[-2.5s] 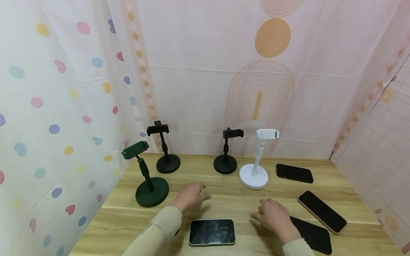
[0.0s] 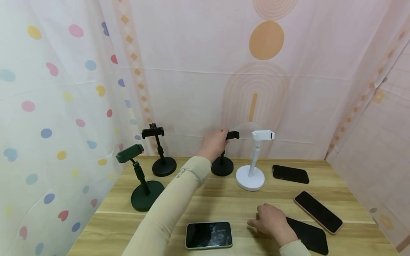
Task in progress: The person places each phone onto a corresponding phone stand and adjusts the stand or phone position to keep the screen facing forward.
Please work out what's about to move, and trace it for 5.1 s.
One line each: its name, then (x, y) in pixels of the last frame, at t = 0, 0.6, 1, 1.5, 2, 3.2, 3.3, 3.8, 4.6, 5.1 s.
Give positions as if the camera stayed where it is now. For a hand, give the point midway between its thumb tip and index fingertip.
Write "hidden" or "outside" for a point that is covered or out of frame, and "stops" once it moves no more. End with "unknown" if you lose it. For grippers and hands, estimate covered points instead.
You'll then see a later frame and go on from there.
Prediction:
black phone stand: (222, 156) (219, 160) (218, 165) stops
left hand: (218, 139) (211, 142) (210, 146) (211, 148) (211, 149) (209, 148) (210, 148) (211, 145) (204, 147) (200, 152)
right hand: (244, 219) (242, 219) (242, 220) (241, 220) (239, 221) (241, 222) (241, 221) (244, 219) (250, 215) (260, 214)

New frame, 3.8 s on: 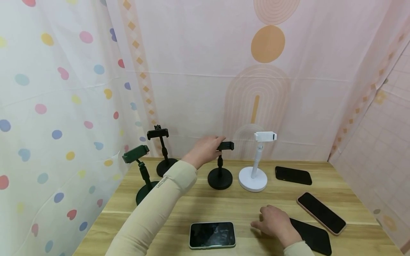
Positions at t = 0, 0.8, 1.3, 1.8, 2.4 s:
left hand: (214, 146) (207, 147) (203, 153) (200, 168) (191, 186)
right hand: (246, 219) (253, 215) (263, 214) (270, 212) (278, 210)

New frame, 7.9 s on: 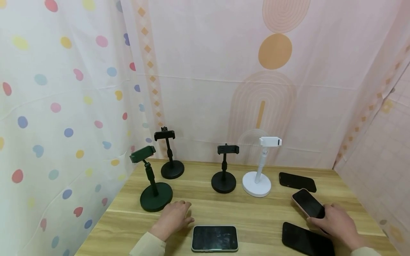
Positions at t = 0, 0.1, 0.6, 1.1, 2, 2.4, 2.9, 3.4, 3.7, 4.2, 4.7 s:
phone in pink case: (313, 208) (310, 207) (294, 203) (280, 200) (264, 194) (260, 191) (257, 187) (255, 181) (255, 176) (251, 167) (242, 157)
left hand: (183, 212) (183, 212) (186, 210) (188, 208) (194, 202) (196, 195) (203, 176) (207, 156) (210, 151) (212, 149) (217, 151)
right hand: (305, 214) (302, 212) (286, 208) (271, 204) (252, 200) (248, 195) (247, 190) (243, 184) (242, 180) (239, 171) (230, 162)

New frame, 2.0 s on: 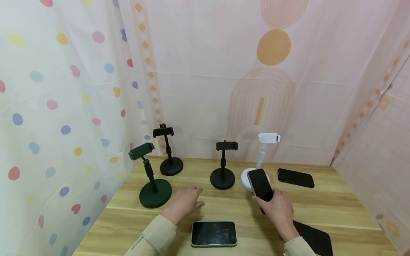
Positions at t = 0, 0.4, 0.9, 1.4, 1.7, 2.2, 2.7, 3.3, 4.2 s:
phone in pink case: (263, 190) (258, 187) (256, 183) (254, 177) (253, 173) (249, 164) (240, 154) (235, 151) (233, 149)
left hand: (193, 198) (195, 191) (202, 173) (205, 153) (209, 148) (211, 146) (216, 148) (215, 150) (215, 152)
right hand: (251, 196) (247, 192) (245, 187) (242, 181) (241, 176) (237, 168) (229, 159) (222, 155) (219, 156)

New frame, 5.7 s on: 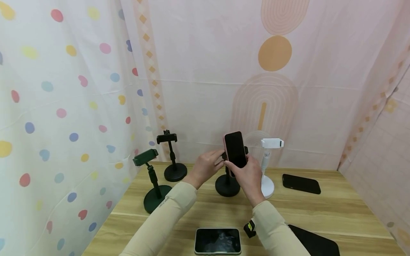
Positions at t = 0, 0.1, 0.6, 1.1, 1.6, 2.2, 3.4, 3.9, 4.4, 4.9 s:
phone in pink case: (236, 153) (235, 153) (234, 152) (232, 152) (228, 150) stops
left hand: (216, 156) (215, 155) (221, 153) (217, 151) (214, 148) (212, 147) (212, 148) (212, 148) (211, 146) (210, 151)
right hand: (224, 159) (224, 159) (224, 159) (227, 150) (226, 146) (224, 146) stops

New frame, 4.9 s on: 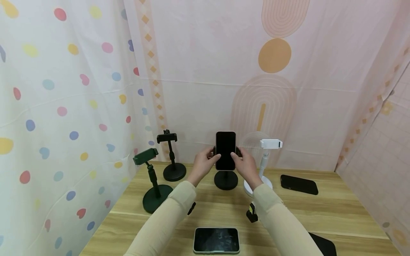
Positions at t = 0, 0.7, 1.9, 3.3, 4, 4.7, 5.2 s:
left hand: (209, 150) (208, 165) (203, 183) (193, 196) (192, 196) (190, 198) (189, 199)
right hand: (223, 149) (225, 163) (247, 173) (258, 144) (285, 166) (288, 182) (289, 185)

